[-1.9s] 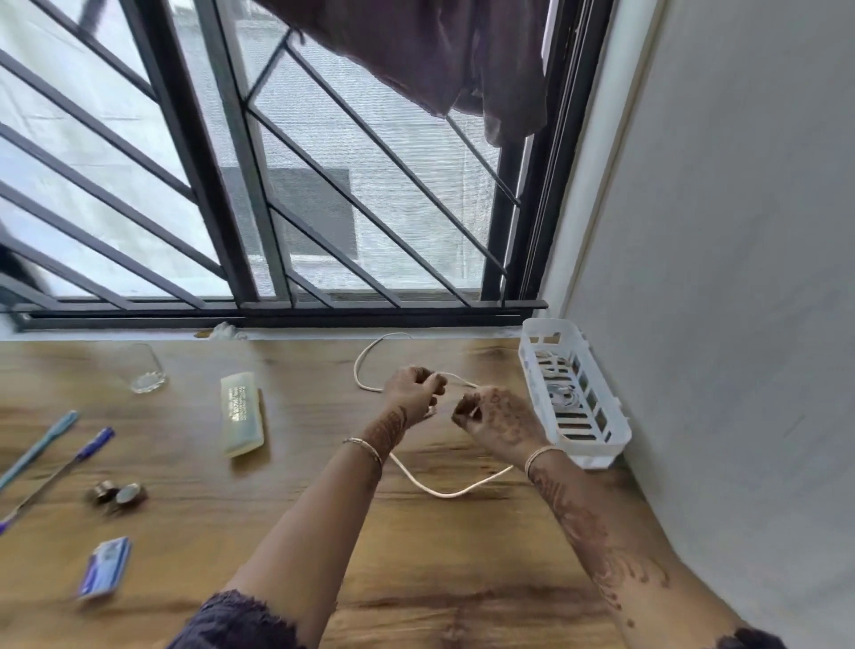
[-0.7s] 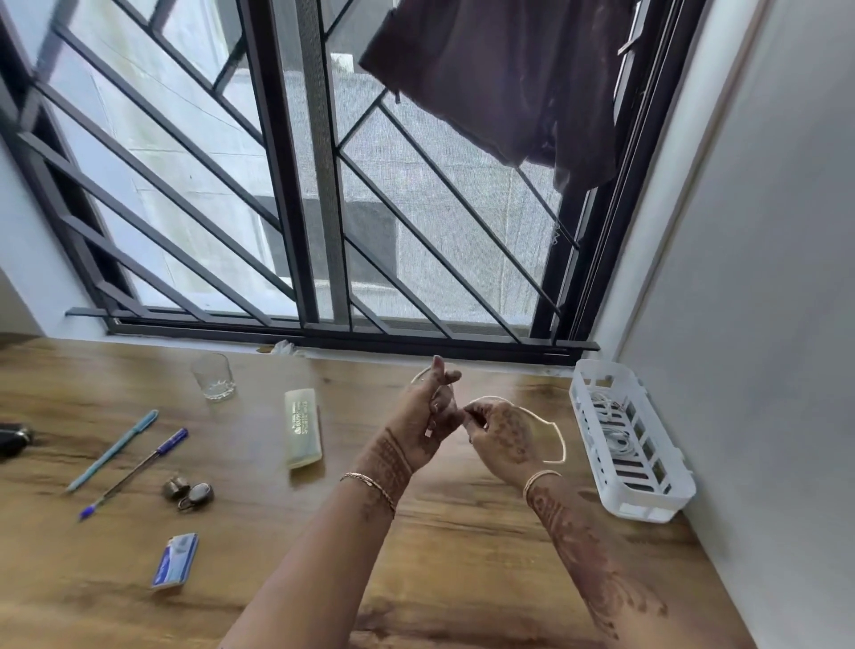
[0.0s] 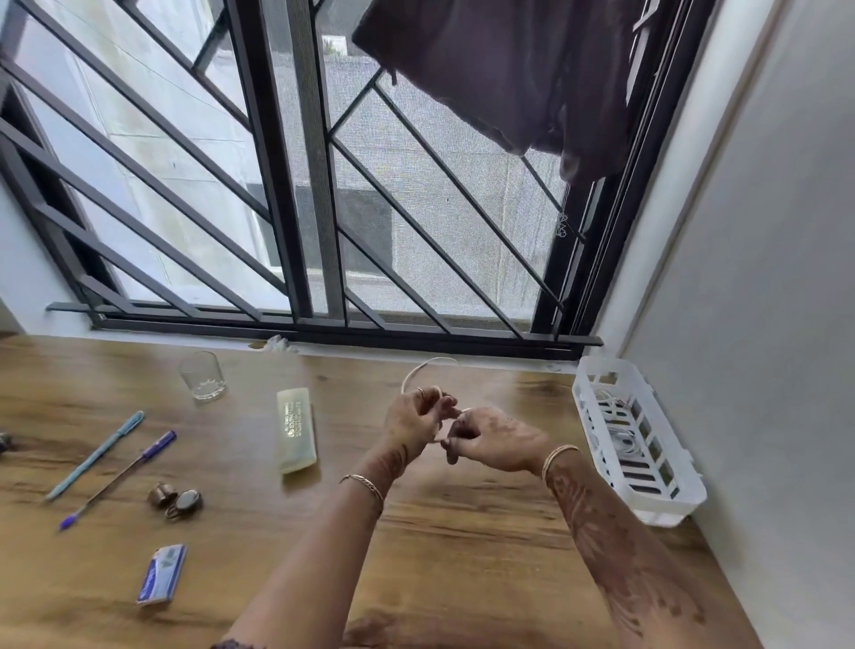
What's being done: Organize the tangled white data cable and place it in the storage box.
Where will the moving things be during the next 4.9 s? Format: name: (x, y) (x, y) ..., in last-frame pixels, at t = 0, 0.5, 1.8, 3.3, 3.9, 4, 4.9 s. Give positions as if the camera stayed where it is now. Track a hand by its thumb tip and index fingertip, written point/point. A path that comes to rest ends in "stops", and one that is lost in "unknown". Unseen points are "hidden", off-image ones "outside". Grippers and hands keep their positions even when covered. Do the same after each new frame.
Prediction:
left hand: (452, 402)/(454, 411) (448, 395)/(471, 415) (440, 383)/(460, 426) (434, 375)/(448, 422) (419, 376)/(445, 387) (420, 377)/(443, 385) (435, 377)/(441, 422)
right hand: (441, 442)/(453, 463) (454, 380)/(471, 387) (450, 391)/(456, 397) (441, 397)/(454, 400) (457, 417)/(459, 436) (452, 427)/(454, 444) (454, 385)/(465, 407)

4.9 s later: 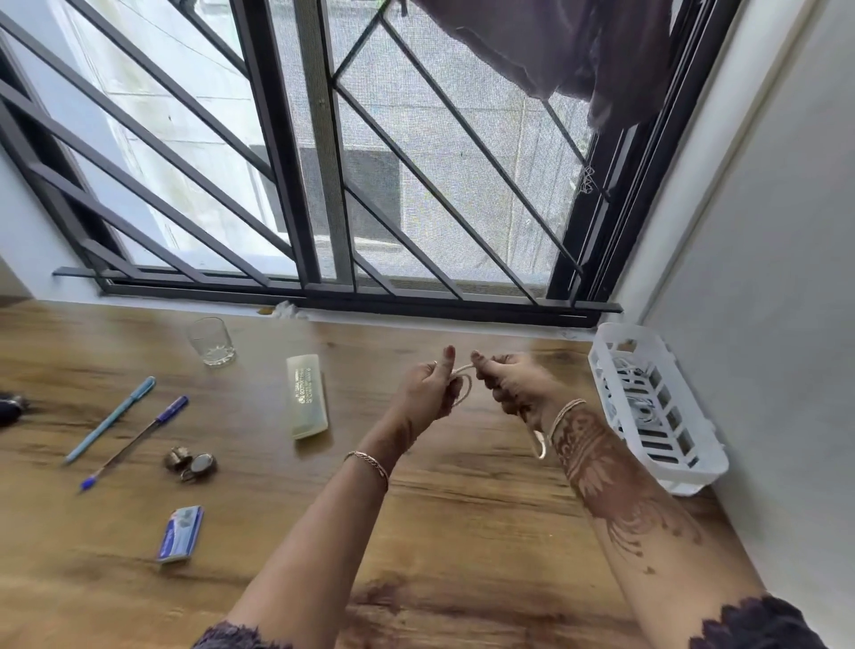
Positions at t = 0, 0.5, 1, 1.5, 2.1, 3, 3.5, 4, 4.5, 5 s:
white data cable: (462, 381) (450, 363) (444, 379) (443, 391) (452, 379) (451, 368) (446, 373) (452, 371) stops
left hand: (449, 342)/(455, 388) (425, 333)/(452, 342) (440, 333)/(455, 377) (414, 332)/(438, 389) (441, 335)/(440, 372) (442, 334)/(431, 362) (442, 338)/(435, 362) (447, 338)/(443, 361) stops
right hand: (469, 351)/(480, 374) (465, 365)/(464, 387) (447, 380)/(448, 399) (448, 361)/(442, 368) (455, 375)/(448, 385) (466, 360)/(457, 369) (462, 360)/(457, 366) (467, 353)/(462, 355) (466, 359)/(469, 357) (467, 362)/(469, 360)

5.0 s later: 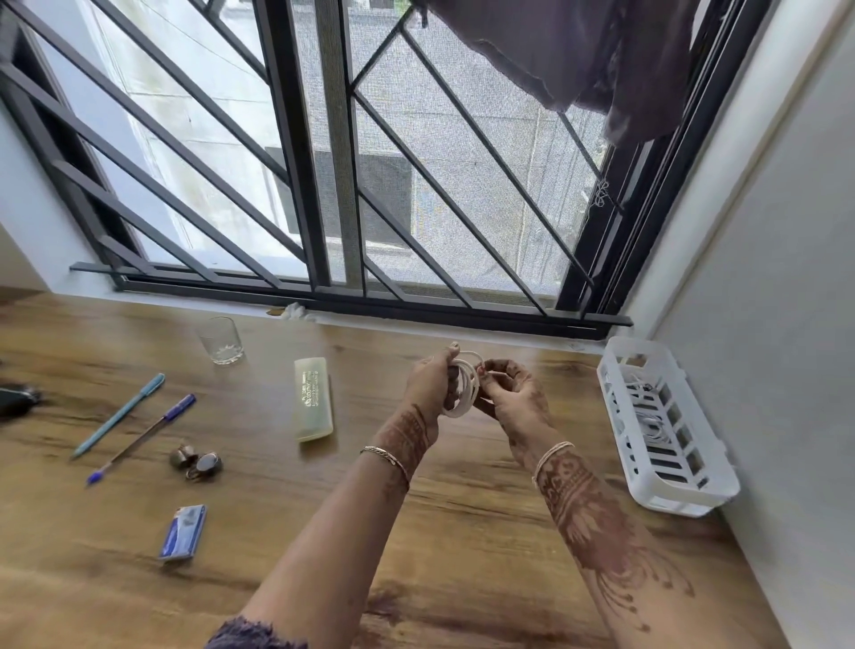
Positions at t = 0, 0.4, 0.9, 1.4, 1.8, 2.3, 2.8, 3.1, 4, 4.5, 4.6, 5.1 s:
white data cable: (462, 384) (456, 382) (458, 378) (458, 384) (455, 388) (445, 389) (468, 394) (476, 399) (470, 394) (496, 391) (505, 392) (652, 409)
left hand: (456, 349)/(453, 370) (436, 346)/(450, 367) (431, 337)/(451, 374) (440, 350)/(454, 381) (440, 359)/(439, 378) (423, 361)/(434, 378) (447, 364)/(457, 387) (454, 372)/(462, 386) (468, 371)/(466, 385) (482, 362)/(479, 378) (495, 363)/(492, 383) (630, 391)/(626, 391)
right hand: (475, 371)/(477, 369) (466, 378)/(472, 370) (445, 413)/(464, 373) (462, 373)/(469, 375) (478, 369)/(477, 372) (501, 395)/(495, 390) (474, 398)/(472, 405) (479, 400)/(472, 402) (470, 382)/(474, 407) (521, 365)/(499, 390) (530, 371)/(515, 391) (675, 395)/(675, 406)

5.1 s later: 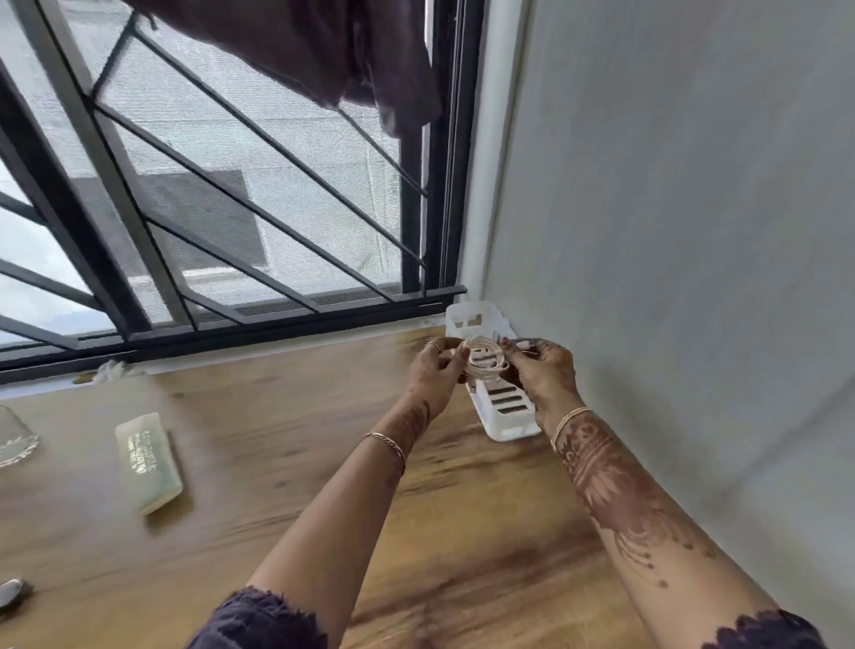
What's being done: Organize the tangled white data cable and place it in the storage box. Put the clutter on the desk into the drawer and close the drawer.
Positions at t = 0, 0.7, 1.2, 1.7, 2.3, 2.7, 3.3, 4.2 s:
white data cable: (485, 359) (506, 379) (504, 393) hidden hidden hidden hidden hidden
left hand: (465, 349)/(464, 350) (499, 375)/(492, 368) (487, 369)/(486, 363) (440, 415)/(443, 408) outside outside outside outside
right hand: (498, 342)/(501, 350) (514, 366)/(521, 358) (502, 371)/(509, 367) (477, 409)/(479, 397) (431, 636)/(431, 622) outside outside outside

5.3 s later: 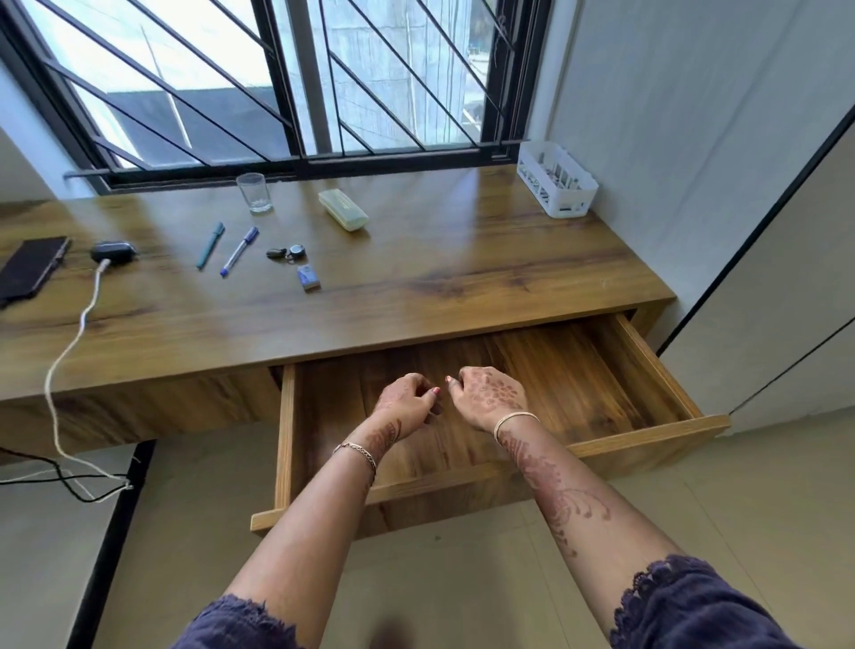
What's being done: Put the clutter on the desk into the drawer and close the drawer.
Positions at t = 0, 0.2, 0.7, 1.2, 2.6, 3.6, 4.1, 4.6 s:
blue and white eraser: (309, 277) (309, 277) (309, 277) (315, 273) (408, 414) (413, 440) stops
small brown hair clip: (275, 253) (275, 253) (275, 253) (278, 250) (375, 424) (370, 438) stops
blue-capped ballpoint pen: (239, 252) (239, 252) (239, 252) (239, 252) (239, 252) (239, 252) (239, 252) (256, 244)
left hand: (434, 384)/(434, 389) (395, 341)/(391, 335) (274, 273)/(276, 268) (276, 252)/(278, 239) (375, 432)/(368, 419) (305, 319)/(311, 315) unknown
right hand: (448, 370)/(458, 379) (416, 328)/(427, 326) (300, 277)/(321, 262) (300, 270)/(319, 264) (396, 418)/(410, 402) (339, 324)/(351, 310) unknown

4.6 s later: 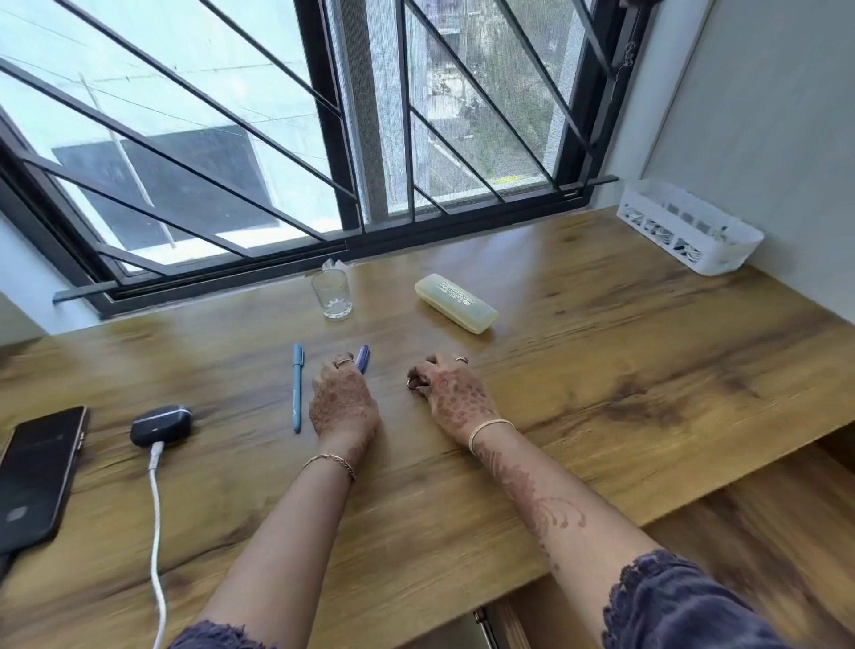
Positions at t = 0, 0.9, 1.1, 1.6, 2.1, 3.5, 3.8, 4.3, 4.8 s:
small round metal trinket: (415, 383) (685, 520) (725, 576) (726, 602) hidden hidden hidden (736, 609) (736, 609)
blue-capped ballpoint pen: (357, 372) (617, 518) (629, 574) (593, 570) stops
teal pen: (298, 388) (298, 388) (298, 388) (298, 388) (298, 388) (334, 352) (402, 354) (595, 515) (624, 607)
pale green glasses case: (456, 304) (456, 304) (456, 304) (456, 304) (456, 304) (454, 296) (495, 314) (691, 501) (746, 551)
left hand: (353, 380)/(348, 360) (628, 540)/(637, 524) (645, 586)/(647, 574) (608, 579)/(608, 565) (651, 563)/(636, 555) (333, 364)/(324, 347) (406, 372)/(403, 360) (590, 533)/(592, 511) (631, 613)/(621, 594)
right hand: (423, 382)/(412, 371) (678, 539)/(668, 510) (718, 595)/(707, 567) (725, 603)/(729, 591) (688, 551)/(714, 531) (468, 319)/(470, 281) (505, 346)/(524, 297) (695, 554)/(703, 484) (755, 605)/(777, 539)

